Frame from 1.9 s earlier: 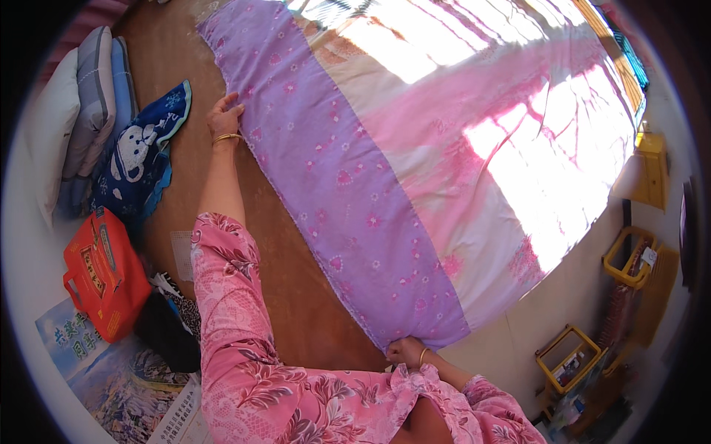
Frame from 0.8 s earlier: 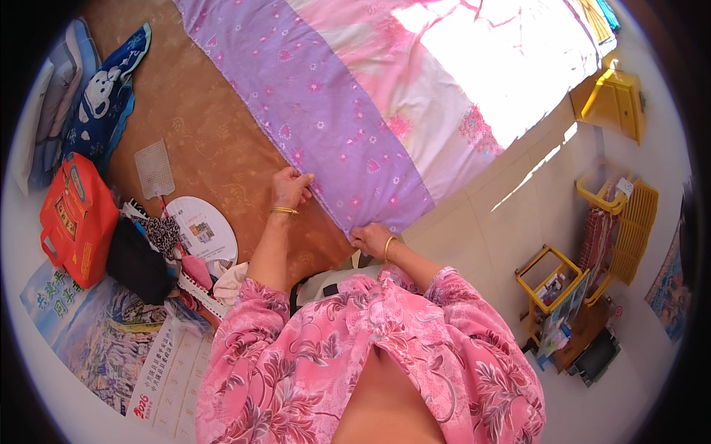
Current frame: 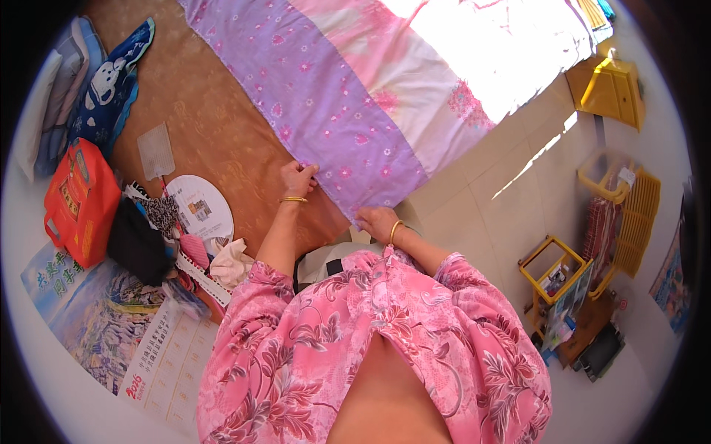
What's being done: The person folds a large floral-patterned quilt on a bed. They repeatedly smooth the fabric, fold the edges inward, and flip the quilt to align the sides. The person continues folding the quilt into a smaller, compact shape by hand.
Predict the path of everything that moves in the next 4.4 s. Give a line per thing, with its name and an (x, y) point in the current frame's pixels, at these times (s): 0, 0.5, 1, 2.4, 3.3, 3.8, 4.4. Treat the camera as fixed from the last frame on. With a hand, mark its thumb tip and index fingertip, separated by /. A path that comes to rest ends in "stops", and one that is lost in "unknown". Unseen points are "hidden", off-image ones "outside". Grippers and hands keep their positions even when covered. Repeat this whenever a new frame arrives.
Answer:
pink patterned quilt with purple border: (405, 55) (406, 29) outside outside (351, 11) (303, 52) (297, 49)
left hand: (315, 165)/(311, 170) (314, 183)/(309, 189) (336, 187)/(330, 187) (315, 216)/(320, 214) (350, 223)/(340, 221) (353, 223)/(339, 218) (358, 211)/(344, 203)
right hand: (359, 223)/(359, 218) (394, 194)/(392, 192) (411, 159)/(405, 155) (446, 93)/(440, 88) (329, 198)/(326, 202) (356, 189)/(344, 194) (330, 195)/(324, 195)

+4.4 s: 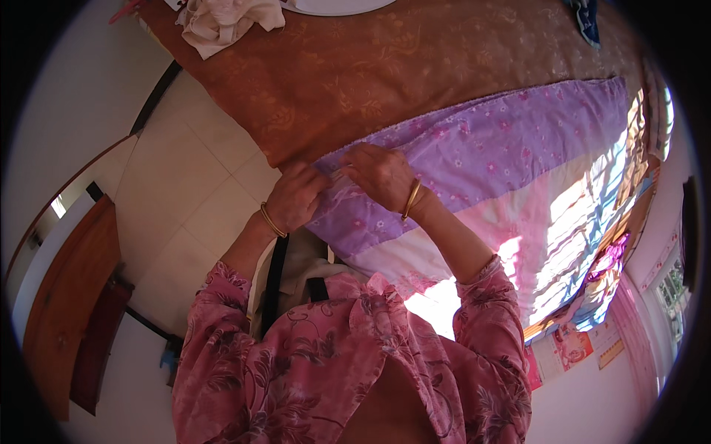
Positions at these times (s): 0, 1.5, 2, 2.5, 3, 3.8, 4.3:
left hand: (317, 197)/(328, 180) (299, 188)/(299, 173) (310, 190)/(303, 174) (308, 192)/(306, 178) (303, 189)/(302, 176) (297, 187)/(291, 185) (291, 181)/(286, 181)
right hand: (348, 174)/(347, 165) (350, 155)/(351, 155) (352, 160)/(349, 153) (350, 157)/(353, 156) (349, 162)/(343, 153) (352, 166)/(347, 154) (349, 149)/(352, 150)

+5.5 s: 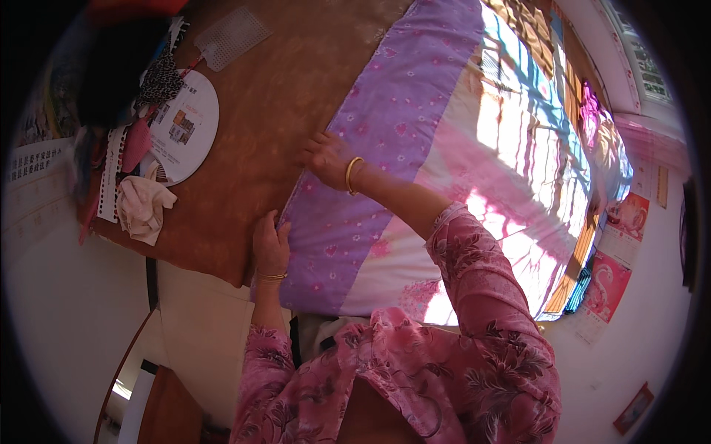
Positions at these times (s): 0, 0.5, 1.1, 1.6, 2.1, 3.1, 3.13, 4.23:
pink patterned quilt with purple border: (505, 166) (505, 163) (508, 167) (508, 164) (504, 151) (490, 139) (489, 138) (505, 115)
left hand: (289, 224)/(277, 212) (294, 190)/(287, 197) (351, 115)/(349, 107) (392, 62)/(391, 59) (410, 23)/(404, 23) outside outside (429, 39)/(434, 20)
right hand: (312, 165)/(300, 161) (345, 105)/(344, 105) (424, 142)/(432, 123) (429, 126)/(443, 109) (424, 110)/(438, 91) (425, 115)/(439, 96) (425, 114)/(438, 96) (439, 8)/outside

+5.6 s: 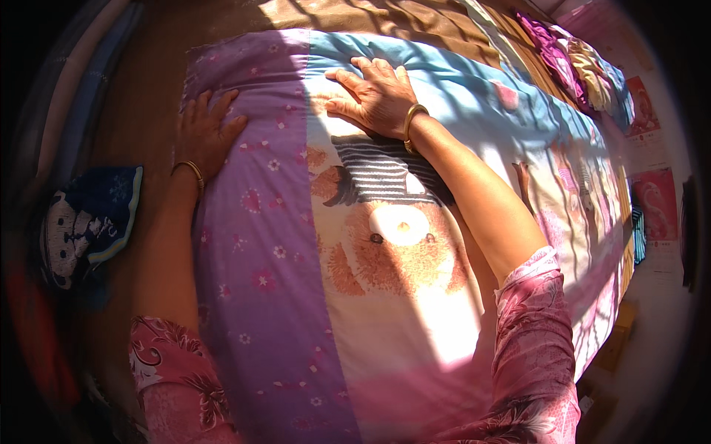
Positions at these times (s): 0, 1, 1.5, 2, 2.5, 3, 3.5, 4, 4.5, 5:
pink patterned quilt with purple border: (467, 255) (510, 278) (487, 389) (490, 408) (469, 436) (503, 371) (524, 328) (505, 281) (496, 244) (512, 245)
left hand: (240, 121)/(231, 93) (331, 306)/(296, 253) (321, 373)/(320, 332) outside/(316, 434) outside outside (350, 334)/(328, 298) (295, 283)/(265, 249) (294, 292)/(258, 261) (290, 294)/(260, 262)
right hand: (319, 103)/(326, 69) (377, 264)/(371, 223) (375, 391)/(376, 367) (377, 372)/(382, 341) outside outside/(362, 442) (394, 345)/(394, 307) (478, 171)/(484, 137) (441, 86)/(450, 64) (319, 89)/(324, 56)

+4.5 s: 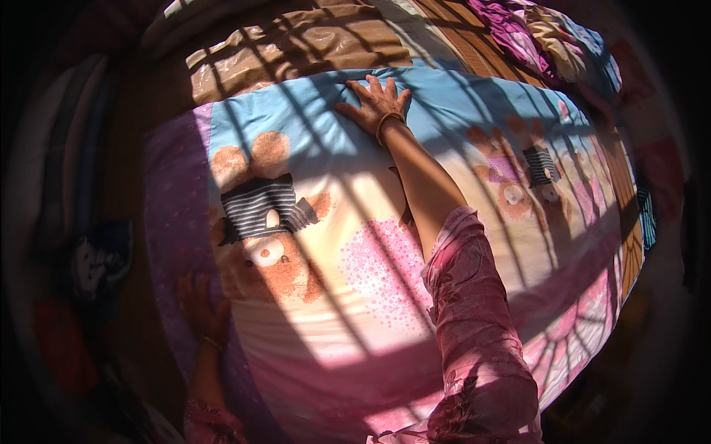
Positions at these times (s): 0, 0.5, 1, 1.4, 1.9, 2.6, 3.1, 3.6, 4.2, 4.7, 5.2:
pink patterned quilt with purple border: (400, 255) (423, 254) (442, 275) (455, 297) (486, 309) (520, 260) (492, 234) (473, 240) (463, 269) (420, 344) (382, 361)
left hand: (225, 303)/(200, 282) (224, 303)/(202, 282) (213, 283)/(197, 263) (213, 262)/(200, 247) (410, 415)/(414, 399) (455, 329)/(454, 304) (460, 340)/(453, 318) (474, 332)/(469, 309) (471, 313)/(472, 291) (367, 399)/(346, 390) (268, 418)/(237, 413)
right hand: (327, 111)/(341, 83) (220, 150)/(224, 118) (393, 339)/(404, 306) (388, 362)/(412, 330) (387, 356)/(406, 331) (515, 220)/(521, 196) (475, 136)/(472, 117) (439, 112)/(444, 88) (462, 333)/(462, 300) (430, 390)/(433, 370) (384, 381)/(393, 356)

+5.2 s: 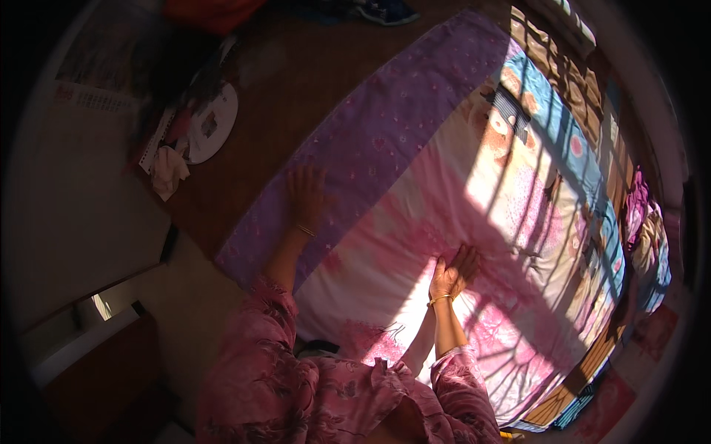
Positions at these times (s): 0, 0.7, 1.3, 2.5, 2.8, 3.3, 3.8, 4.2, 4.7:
pink patterned quilt with purple border: (478, 233) (489, 229) (489, 233) (514, 232) (508, 225) (491, 225) (504, 270) (508, 286) (528, 264)
left hand: (337, 198)/(326, 168) (313, 138)/(312, 135) (308, 136)/(303, 135) (433, 77)/(439, 59) (421, 44)/(417, 30) (434, 28)/(439, 17) (480, 131)/(495, 114) (462, 213)/(483, 198) (485, 229)/(501, 212)
right hand: (440, 257)/(465, 246) (435, 260)/(459, 250) (436, 260)/(459, 250) (421, 268)/(444, 257) (419, 266)/(443, 254) (420, 258)/(442, 241) (418, 254)/(445, 239) (422, 253)/(444, 239) (516, 282)/(527, 272)

